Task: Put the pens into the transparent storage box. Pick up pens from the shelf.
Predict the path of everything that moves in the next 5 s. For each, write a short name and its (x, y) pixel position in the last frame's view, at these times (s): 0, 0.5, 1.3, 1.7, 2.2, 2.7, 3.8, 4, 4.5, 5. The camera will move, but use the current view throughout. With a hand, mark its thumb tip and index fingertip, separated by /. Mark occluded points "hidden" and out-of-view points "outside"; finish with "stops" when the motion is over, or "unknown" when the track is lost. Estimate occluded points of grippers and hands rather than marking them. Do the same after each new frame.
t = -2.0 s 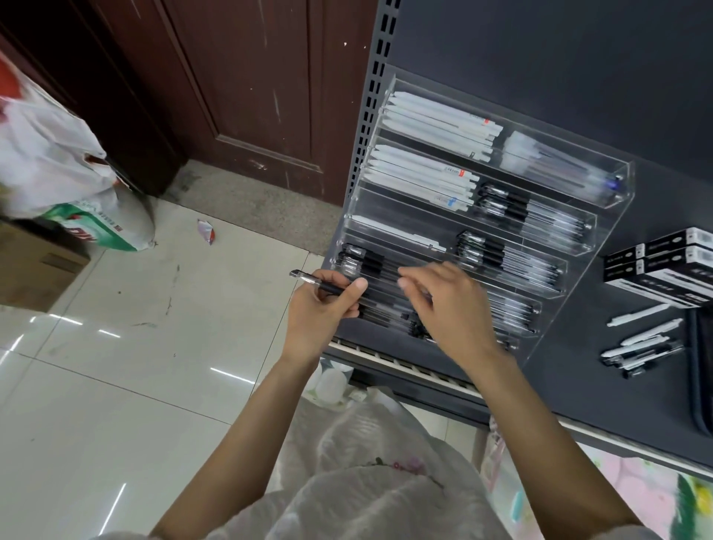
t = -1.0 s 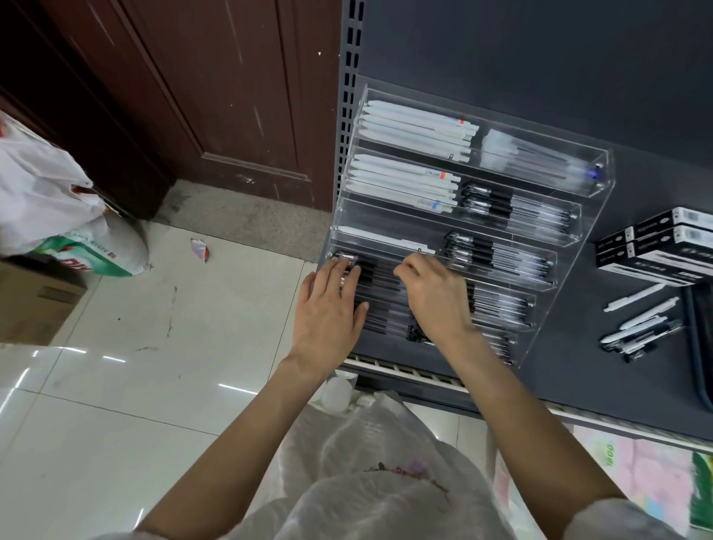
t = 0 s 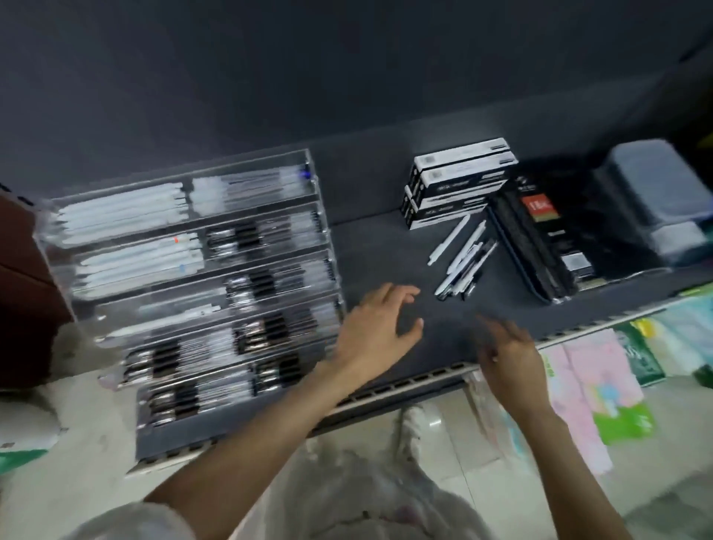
bunch of white and black pens: (465, 263) (472, 241) (481, 275) (457, 303) (440, 298) (423, 302) (423, 298) (418, 301) (407, 283) (422, 287)
left hand: (420, 316)/(416, 290) (479, 269)/(451, 229) (501, 272)/(498, 265) (482, 301)/(480, 286) (460, 301)/(462, 283) (438, 295)/(442, 280) (437, 292)/(439, 284) (431, 292)/(435, 278) (416, 265)/(416, 252) (431, 277)/(438, 270)
right hand: (484, 350)/(479, 326) (494, 292)/(483, 264) (508, 245)/(507, 228) (459, 256)/(448, 245) (447, 264)/(436, 249) (475, 171)/(482, 175) (415, 232)/(419, 231) (427, 222)/(434, 230) (442, 283)/(448, 289) (395, 265)/(393, 253)

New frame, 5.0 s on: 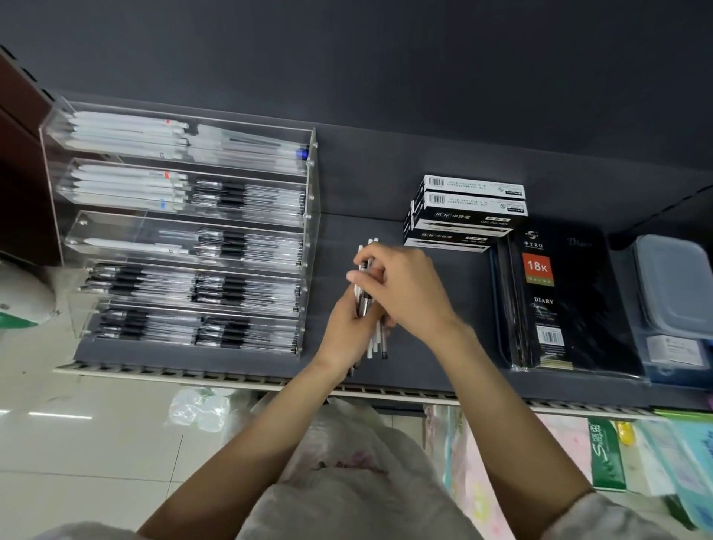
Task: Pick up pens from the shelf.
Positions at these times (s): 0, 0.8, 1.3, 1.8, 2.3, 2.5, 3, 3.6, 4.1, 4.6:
bunch of white and black pens: (369, 301) (354, 288) (355, 294) (367, 302) (374, 309) (382, 299) (366, 295) (358, 284) (330, 300) (247, 326)
left hand: (383, 295)/(391, 290) (366, 279)/(377, 278) (367, 285)/(375, 285) (385, 297)/(388, 292) (389, 308)/(389, 303) (396, 309)/(392, 301) (378, 288)/(383, 288) (367, 275)/(376, 270) (354, 294)/(376, 293) (300, 319)/(302, 309)
right hand: (347, 270)/(352, 259) (407, 297)/(413, 301) (381, 303)/(384, 308) (367, 258)/(364, 240) (360, 281)/(364, 281) (377, 231)/(381, 238) (449, 260)/(459, 258) (395, 326)/(391, 324) (381, 313)/(378, 313) (311, 311)/(310, 330)

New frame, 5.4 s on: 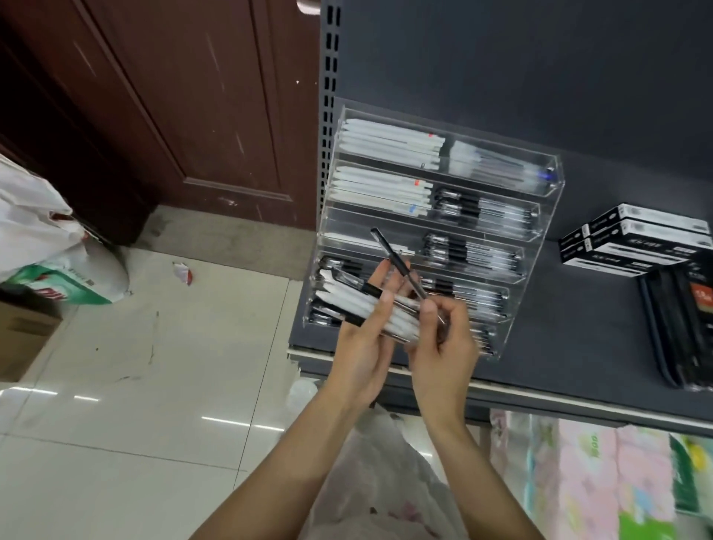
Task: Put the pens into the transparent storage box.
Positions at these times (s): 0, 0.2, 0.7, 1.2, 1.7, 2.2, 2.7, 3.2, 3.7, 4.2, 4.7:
bunch of white and black pens: (365, 306) (363, 304) (376, 313) (380, 307) (300, 337) (271, 358) (275, 362) (284, 371) (295, 371) (292, 369) (286, 369)
black gel pen: (405, 273) (391, 283) (399, 288) (401, 287) (382, 267) (353, 315) hidden hidden hidden hidden hidden
black gel pen: hidden hidden hidden hidden (311, 318) (281, 337) (285, 342) (295, 349) (307, 350) (346, 316) hidden
black gel pen: hidden hidden hidden hidden (294, 353) (269, 373) (271, 377) (280, 384) (291, 385) (288, 380) (283, 379)
left hand: (392, 289)/(391, 264) (384, 292)/(398, 275) (397, 294)/(407, 273) (397, 292)/(404, 282) (306, 315)/(310, 299) (276, 333)/(278, 316) (279, 337)/(282, 321) (290, 344)/(292, 329) (303, 346)/(308, 327) (299, 341)/(304, 323) (294, 343)/(297, 334)
right hand: (429, 300)/(423, 303) (418, 305)/(414, 300) (424, 311)/(426, 305) (420, 311)/(424, 292) (413, 278)/(407, 270) (383, 329)/(377, 320) (385, 333)/(373, 324) (380, 325)/(363, 312) (346, 316)/(339, 305) (369, 327)/(365, 319) (377, 332)/(373, 325)

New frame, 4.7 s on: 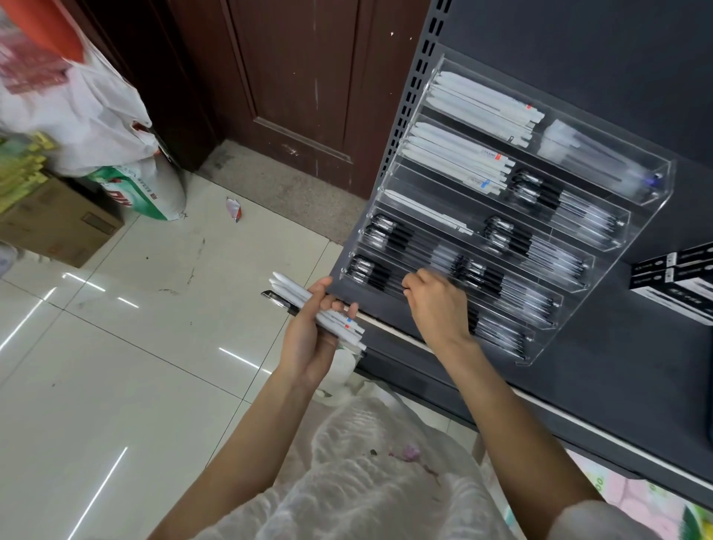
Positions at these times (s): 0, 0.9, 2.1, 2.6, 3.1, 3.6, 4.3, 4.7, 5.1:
bunch of white and black pens: (316, 311) (338, 291) (314, 297) (354, 279) (428, 234) (367, 236) (398, 236) (386, 243) (392, 249)
black gel pen: (311, 318) (333, 301) (393, 284) hidden hidden hidden hidden hidden hidden
white retractable pen: hidden hidden hidden (359, 267) (438, 222) (431, 204) hidden hidden hidden
white retractable pen: hidden hidden hidden hidden hidden (370, 229) (405, 227) (461, 204) (431, 203)
white retractable pen: hidden hidden hidden hidden hidden (366, 235) (379, 237) (386, 239) (394, 244)
white retractable pen: hidden hidden hidden hidden hidden (366, 243) (398, 243) (386, 247) (392, 252)
left hand: (329, 289)/(335, 280) (358, 264)/(353, 273) (320, 275)/(328, 261) (365, 258)/(374, 232) (446, 218)/(463, 217) (379, 217)/(398, 214) (420, 216)/(434, 215) (400, 226)/(421, 224) (412, 232)/(414, 228)
right hand: (410, 304)/(408, 295) (389, 323)/(386, 321) (429, 307)/(428, 303) (414, 299)/(404, 286) (489, 238)/(484, 234) (473, 221)/(464, 209) (432, 243)/(429, 234) (487, 215)/(486, 213) (484, 220)/(462, 220)

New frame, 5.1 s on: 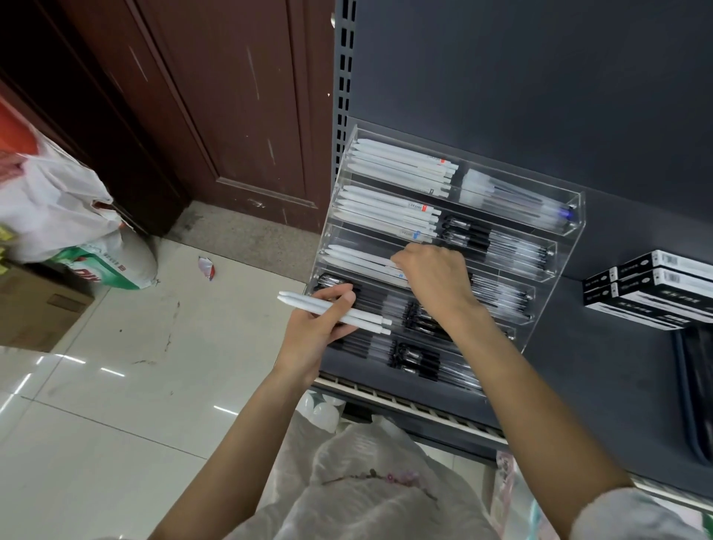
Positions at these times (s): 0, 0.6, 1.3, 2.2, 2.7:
bunch of white and black pens: (334, 313) (345, 294) hidden hidden hidden
white retractable pen: (335, 307) (348, 291) (373, 250) hidden hidden
white retractable pen: (334, 316) (345, 299) (325, 310) (405, 256) (371, 250)
left hand: (351, 294)/(354, 288) (369, 277)/(370, 271) (340, 289)/(343, 293) (315, 253)/(310, 241) (312, 275)/(318, 254)
right hand: (425, 267)/(404, 269) (379, 307)/(374, 296) (426, 269)/(412, 269) (433, 267)/(431, 261) (400, 258)/(395, 258)

